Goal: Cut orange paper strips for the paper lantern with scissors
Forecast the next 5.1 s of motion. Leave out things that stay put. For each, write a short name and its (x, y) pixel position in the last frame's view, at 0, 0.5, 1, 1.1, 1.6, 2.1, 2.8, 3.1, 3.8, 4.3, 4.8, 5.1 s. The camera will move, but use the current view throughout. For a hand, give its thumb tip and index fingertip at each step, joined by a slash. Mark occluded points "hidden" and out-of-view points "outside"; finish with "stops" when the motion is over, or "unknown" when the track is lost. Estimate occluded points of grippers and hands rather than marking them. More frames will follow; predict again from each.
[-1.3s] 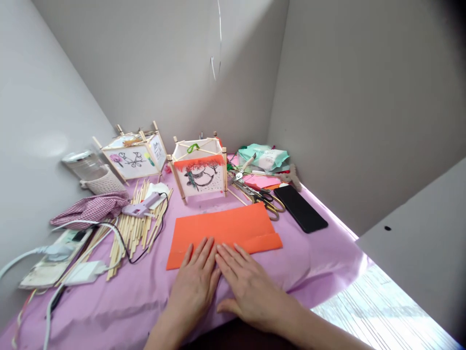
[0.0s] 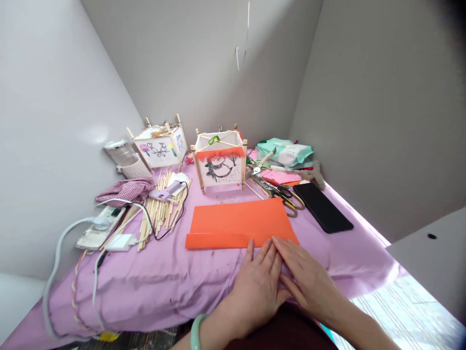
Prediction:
orange paper sheet: (240, 224) (241, 225) (239, 226) (240, 225) (240, 225) (237, 225) (238, 225) (238, 226) (233, 228) (231, 223) stops
small black-handled scissors: (278, 189) (278, 189) (278, 189) (278, 189) (278, 189) (278, 189) (278, 189) (278, 189) (278, 189) (278, 189) (272, 187) (298, 193)
left hand: (288, 287)/(285, 251) (274, 290)/(260, 252) (245, 279)/(235, 250) (238, 277)/(229, 249) (210, 270)/(201, 248) (207, 270)/(202, 249) (192, 244)/(187, 235) (188, 243)/(185, 231) (180, 243)/(177, 233) (191, 246)/(194, 232) (213, 242)/(215, 232) (213, 241)/(216, 231)
right hand: (283, 271)/(275, 242) (279, 272)/(274, 243) (278, 273)/(272, 244) (278, 273)/(272, 244) (277, 273)/(271, 245) (279, 270)/(274, 245) (288, 242)/(293, 228) (287, 235)/(288, 228) (298, 227)/(293, 215) (296, 212)/(291, 208) (281, 192)/(280, 189) (301, 197)/(299, 189)

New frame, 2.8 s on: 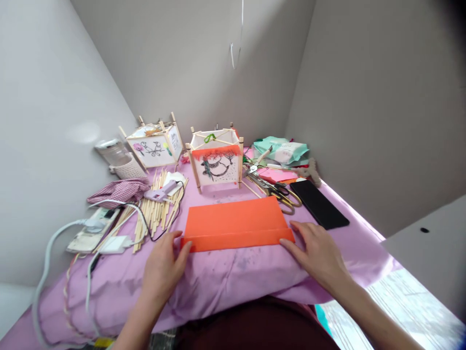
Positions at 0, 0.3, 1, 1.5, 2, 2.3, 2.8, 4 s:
orange paper sheet: (235, 224) (235, 225) (230, 227) (228, 222) (227, 219) (227, 219) (227, 220) (226, 225)
small black-handled scissors: (274, 187) (274, 187) (274, 187) (274, 187) (270, 185) (296, 190) (297, 204) (293, 234)
left hand: (189, 244)/(183, 236) (184, 244)/(181, 232) (176, 244)/(172, 234) (187, 247)/(190, 233) (210, 242)/(212, 231) (210, 241)/(212, 231) (210, 243)/(213, 231) (286, 259)/(288, 264)
right hand: (285, 239)/(291, 225) (284, 233)/(285, 226) (295, 224)/(290, 213) (293, 209)/(288, 205) (278, 190)/(277, 187) (297, 194)/(295, 186) (302, 208)/(297, 199) (290, 254)/(284, 230)

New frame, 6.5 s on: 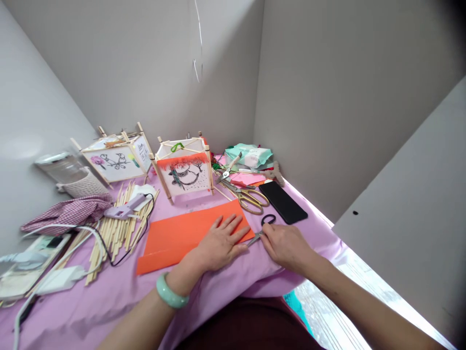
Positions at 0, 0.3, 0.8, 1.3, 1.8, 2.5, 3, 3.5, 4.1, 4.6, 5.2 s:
small black-handled scissors: (261, 233) (263, 236) (257, 236) (257, 239) (254, 241) (252, 228) (249, 234) (246, 237) (241, 240) (238, 243) (233, 246)
right hand: (263, 234)/(268, 238) (269, 238)/(272, 244) (262, 239)/(264, 244) (261, 244)/(262, 248) (257, 247)/(258, 252) (257, 239)/(258, 242) (254, 236)/(257, 241) (251, 240)/(254, 244) (248, 242)/(251, 247) (244, 246)/(248, 251) (239, 250)/(242, 253)

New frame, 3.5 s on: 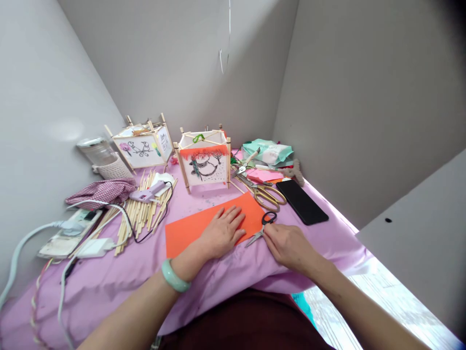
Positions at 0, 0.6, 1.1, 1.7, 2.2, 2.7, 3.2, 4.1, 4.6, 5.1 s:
small black-handled scissors: (261, 231) (257, 233) (253, 237) (248, 239) (244, 241) (245, 244) (239, 245) (237, 248) (231, 251) (228, 254)
left hand: (245, 232)/(246, 215) (245, 231)/(246, 215) (245, 231)/(246, 215) (245, 230)/(246, 215) (244, 230)/(246, 216) (241, 230)/(241, 217) (225, 238)/(228, 221) stops
right hand: (267, 234)/(270, 239) (263, 237)/(266, 242) (259, 240)/(262, 245) (254, 244)/(256, 247) (251, 246)/(253, 250) (251, 248)/(254, 253) (245, 247)/(248, 252) (243, 252)/(246, 258) (239, 256)/(241, 262) (233, 259)/(235, 263)

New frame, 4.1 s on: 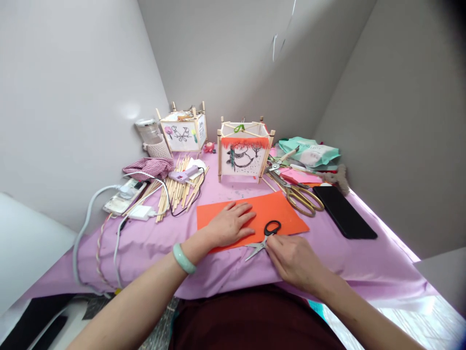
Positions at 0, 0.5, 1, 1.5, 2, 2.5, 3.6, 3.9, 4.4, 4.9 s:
small black-handled scissors: (265, 243) (259, 244) (255, 246) (251, 247) (246, 248) (246, 248) (238, 246) (234, 246) (229, 247) (226, 247)
right hand: (271, 248)/(273, 255) (267, 251)/(268, 256) (260, 252)/(261, 256) (256, 253)/(257, 258) (252, 254)/(252, 258) (251, 254)/(250, 258) (244, 252)/(244, 258) (240, 253)/(239, 258) (235, 253)/(235, 258) (231, 251)/(231, 257)

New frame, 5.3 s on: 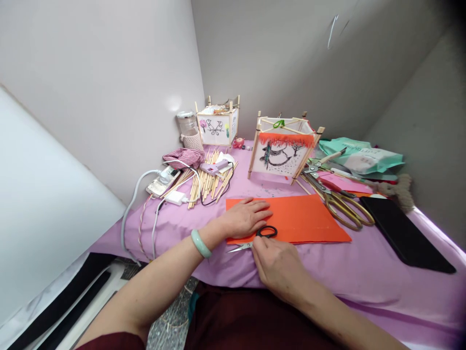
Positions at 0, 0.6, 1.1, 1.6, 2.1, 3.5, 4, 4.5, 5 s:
orange paper sheet: (284, 220) (283, 220) (282, 220) (286, 218) (299, 219) (313, 218) stops
small black-handled scissors: (253, 243) (251, 244) (249, 245) (260, 274) (379, 241) (378, 241) (376, 241) (374, 240) (356, 222)
orange paper strip: hidden hidden hidden hidden (283, 233) (286, 231) (286, 232) (283, 223) (292, 208)
left hand: (266, 223)/(273, 214) (266, 223)/(273, 214) (266, 222)/(272, 214) (265, 217)/(269, 215) (273, 233)/(267, 219) (273, 229)/(275, 223) (272, 230)/(274, 221) (274, 225)/(274, 223) (294, 217)/(285, 215)
right hand: (259, 249)/(258, 255) (255, 249)/(255, 255) (256, 251)/(255, 256) (275, 279)/(274, 287) (381, 254)/(373, 245) (369, 243)/(370, 233) (368, 244)/(369, 233) (362, 243)/(368, 231) (358, 227)/(360, 230)

